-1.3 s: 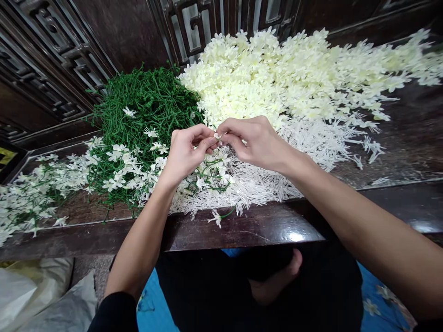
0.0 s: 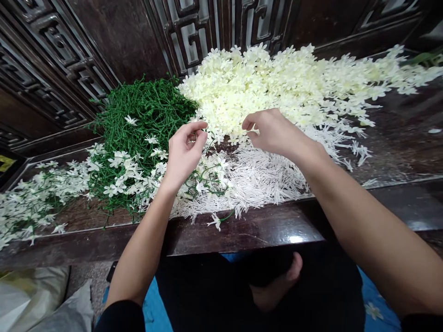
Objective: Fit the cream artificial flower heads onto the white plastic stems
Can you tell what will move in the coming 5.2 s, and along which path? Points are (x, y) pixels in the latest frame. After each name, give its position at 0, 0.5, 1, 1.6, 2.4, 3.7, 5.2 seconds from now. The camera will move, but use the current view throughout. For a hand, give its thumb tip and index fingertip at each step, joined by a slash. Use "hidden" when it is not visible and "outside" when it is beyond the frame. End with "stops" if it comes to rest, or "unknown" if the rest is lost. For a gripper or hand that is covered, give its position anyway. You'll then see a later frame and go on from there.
green branched sprig with blossoms: (201, 139) (200, 142) (208, 146) (204, 142) (203, 142) (208, 145) (210, 145)
cream flower head: (253, 129) (242, 124) (221, 137) (211, 134) (210, 133) (215, 138) (218, 136)
white plastic stem: hidden hidden hidden (232, 146) (234, 124) (219, 138) (222, 136)
left hand: (205, 135)/(209, 128) (208, 134)/(211, 130) (224, 141)/(221, 140) (211, 134)/(210, 134) (213, 134)/(212, 134) (216, 137)/(213, 137) (217, 135)/(217, 132)
right hand: (249, 134)/(241, 134) (241, 127)/(236, 125) (219, 139)/(222, 134) (240, 147)/(228, 151) (237, 126)/(233, 124) (215, 143)/(223, 134) (215, 146)/(222, 145)

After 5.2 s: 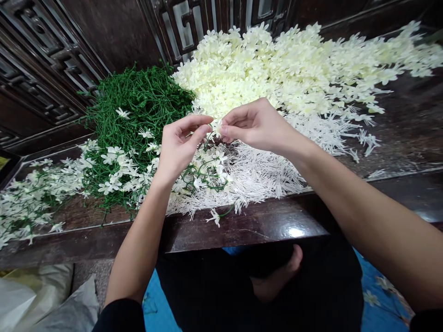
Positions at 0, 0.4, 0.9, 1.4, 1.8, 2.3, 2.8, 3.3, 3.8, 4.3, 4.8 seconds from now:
left hand: (214, 127)/(215, 124) (208, 120)/(213, 119) (217, 138)/(215, 131) (205, 130)/(211, 131) (212, 133)/(213, 137) (216, 131)/(214, 136) (212, 131)/(215, 137) (215, 131)/(217, 142) (210, 129)/(213, 132) (210, 130)/(213, 135) (191, 107)/(188, 136)
right hand: (213, 139)/(219, 138) (208, 139)/(214, 139) (213, 132)/(221, 131) (213, 133)/(223, 134) (214, 138)/(219, 140) (214, 137)/(216, 140) (215, 139)/(216, 142) (214, 140)/(218, 143) (211, 144)/(212, 130) (211, 136)/(217, 135) (212, 133)/(212, 133)

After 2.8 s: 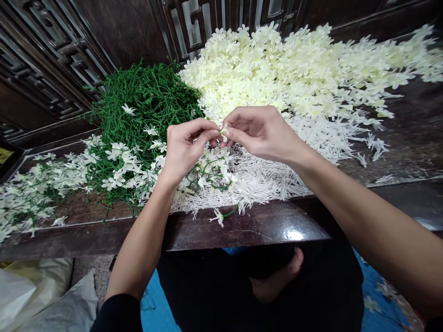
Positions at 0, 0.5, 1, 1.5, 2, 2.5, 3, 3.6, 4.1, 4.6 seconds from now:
green branched sprig with blossoms: (217, 139) (217, 141) (216, 136) (215, 138) (210, 140) (211, 163) stops
green branched sprig: hidden hidden hidden hidden hidden hidden hidden (194, 128) (199, 139) (195, 125)
left hand: (218, 130)/(221, 136) (222, 130)/(223, 141) (216, 128)/(219, 131) (217, 129)/(219, 134) (200, 105)/(194, 134) (194, 117)/(194, 125) (199, 146)/(203, 142) (194, 129)/(197, 128) (202, 143)/(202, 140) (191, 120)/(184, 102)
right hand: (221, 137)/(223, 141) (221, 139)/(225, 142) (217, 143)/(219, 129) (218, 135)/(223, 133) (219, 131)/(219, 132) (211, 180)/(196, 156) (232, 106)/(231, 120) (241, 110)/(239, 117) (244, 112)/(243, 117) (243, 135)/(236, 139)

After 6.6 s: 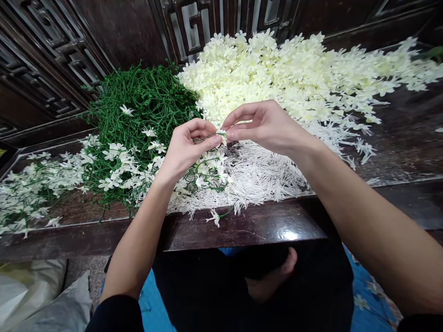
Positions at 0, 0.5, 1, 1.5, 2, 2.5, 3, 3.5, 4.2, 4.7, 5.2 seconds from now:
white plastic stem: hidden hidden (243, 141) (227, 130) (225, 133) stops
left hand: (223, 141)/(217, 135) (214, 132)/(212, 129) (214, 133)/(212, 131) (217, 136)/(214, 130) (220, 140)/(222, 134) (219, 142)/(222, 136) (217, 140)/(219, 134) (217, 140)/(219, 134) (214, 136)/(216, 131) (215, 130)/(217, 132) (220, 132)/(218, 139)
right hand: (224, 140)/(225, 131) (242, 118)/(240, 115) (245, 146)/(231, 147) (226, 139)/(224, 132) (221, 143)/(224, 135) (218, 143)/(224, 135) (217, 147)/(219, 130) (214, 145)/(221, 143) (213, 143)/(221, 139) (214, 137)/(224, 137) (216, 139)/(222, 140)

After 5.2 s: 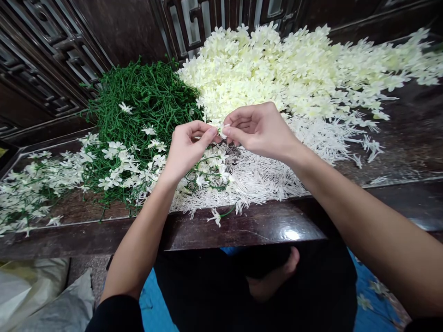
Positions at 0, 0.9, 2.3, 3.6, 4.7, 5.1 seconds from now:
green branched sprig: (216, 135) (216, 135) (194, 119) (208, 128) (200, 113) (201, 114)
cream flower head: (222, 132) (221, 134) (189, 104) hidden (191, 100) (193, 101)
cream flower head: hidden hidden (233, 131) (218, 127) (211, 127) (211, 128)
left hand: (221, 130)/(219, 136) (223, 131)/(218, 139) (198, 116)/(187, 102) (223, 131)/(218, 122) (210, 119)/(210, 119) (210, 122)/(210, 119)
right hand: (217, 137)/(222, 137) (222, 136)/(221, 140) (235, 134)/(231, 139) (218, 133)/(225, 128) (230, 160)/(227, 157) (227, 151)/(228, 150)

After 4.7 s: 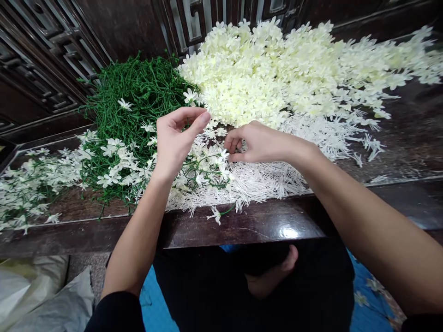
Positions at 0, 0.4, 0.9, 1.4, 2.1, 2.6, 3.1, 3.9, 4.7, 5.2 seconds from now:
green branched sprig: (201, 110) (202, 111) (209, 126) (211, 126) (212, 126) (211, 126) (211, 125) (212, 126) (211, 126) (209, 121)
cream flower head: (191, 96) (193, 97) hidden hidden hidden hidden (200, 106) hidden hidden (200, 100)
cream flower head: (211, 124) (211, 125) (218, 127) stops
white plastic stem: (229, 153) (230, 145) (231, 121) (225, 120) (221, 123) stops
left hand: (211, 116)/(210, 116) (211, 118)/(211, 116) (218, 125)/(218, 123) (220, 124)/(217, 122) (221, 126)/(218, 126) (221, 125)/(216, 123) (222, 128)/(218, 128) (231, 129)/(218, 128) (224, 126)/(220, 122) (215, 116)/(216, 115)
right hand: (230, 158)/(227, 155) (228, 149)/(229, 148) (227, 129)/(229, 119) (221, 126)/(218, 115) (217, 133)/(221, 132) (216, 134)/(222, 126) (216, 133)/(224, 128) (210, 139)/(216, 132) (210, 141)/(217, 137) (213, 137)/(224, 136)

